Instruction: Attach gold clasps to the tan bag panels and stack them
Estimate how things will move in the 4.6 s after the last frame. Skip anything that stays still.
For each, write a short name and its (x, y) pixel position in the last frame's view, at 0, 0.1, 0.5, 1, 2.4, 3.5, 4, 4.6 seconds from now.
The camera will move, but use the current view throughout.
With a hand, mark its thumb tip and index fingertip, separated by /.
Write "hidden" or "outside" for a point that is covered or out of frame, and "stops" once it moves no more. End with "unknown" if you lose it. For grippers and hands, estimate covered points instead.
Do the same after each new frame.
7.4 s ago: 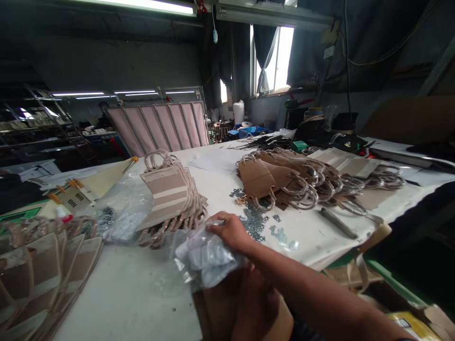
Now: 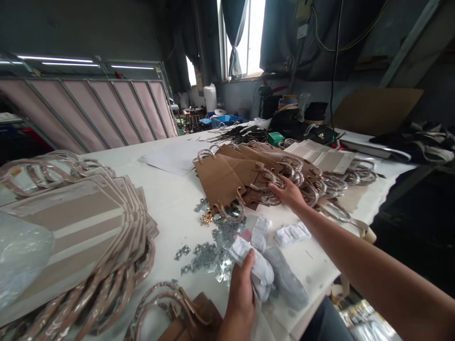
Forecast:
white tissue wrapper of gold clasps: (254, 265) (254, 265) (247, 262) (248, 256) (265, 244) (260, 225) (275, 217) (272, 210)
left hand: (252, 250)/(252, 247) (252, 250)/(251, 244) (260, 257)/(254, 245) (259, 250)/(247, 236) (252, 246)/(250, 238) (255, 217)/(252, 209) unknown
right hand: (270, 184)/(281, 176) (279, 193)/(287, 181) (262, 276)/(256, 263) (266, 261)/(263, 259) (282, 214)/(282, 217) (263, 237)/(261, 231) (275, 192)/(285, 203) (272, 180)/(280, 190)

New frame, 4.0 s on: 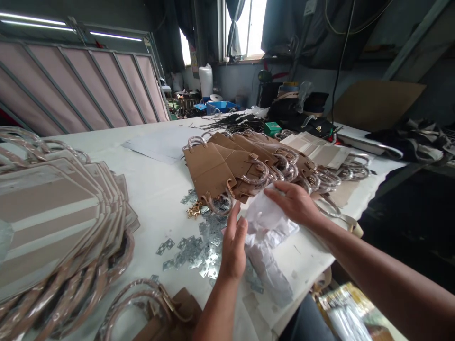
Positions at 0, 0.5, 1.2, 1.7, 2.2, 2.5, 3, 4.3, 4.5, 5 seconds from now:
white tissue wrapper of gold clasps: (264, 214) (263, 207) (235, 213) (239, 214) (240, 212) (236, 213) (232, 208) (271, 171) (271, 175) (216, 183)
right hand: (267, 187)/(278, 198) (265, 173)/(273, 184) (227, 211)/(229, 210) (271, 274)/(274, 272) (287, 206)/(292, 210) (273, 189)/(276, 191) (245, 215)/(243, 212) (275, 173)/(278, 172) (277, 165)/(280, 163) (221, 211)/(224, 204)

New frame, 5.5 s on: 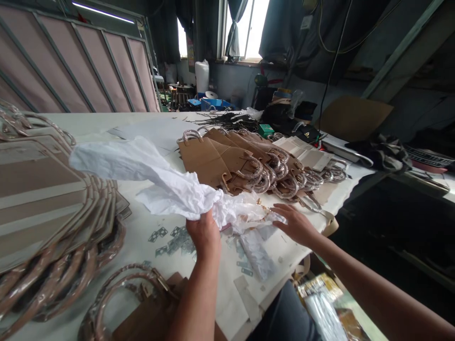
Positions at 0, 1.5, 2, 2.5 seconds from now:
white tissue wrapper of gold clasps: (164, 182) (179, 184) (180, 173) (194, 204)
long white tissue packet of metal plates: (257, 253) (268, 244) (256, 198) (228, 172)
left hand: (211, 202)/(202, 195) (215, 205)/(208, 197) (228, 208)/(227, 202) (225, 208)/(226, 204)
right hand: (275, 221)/(269, 213) (264, 225)/(267, 234) (265, 166)/(267, 178) (243, 181)/(242, 188)

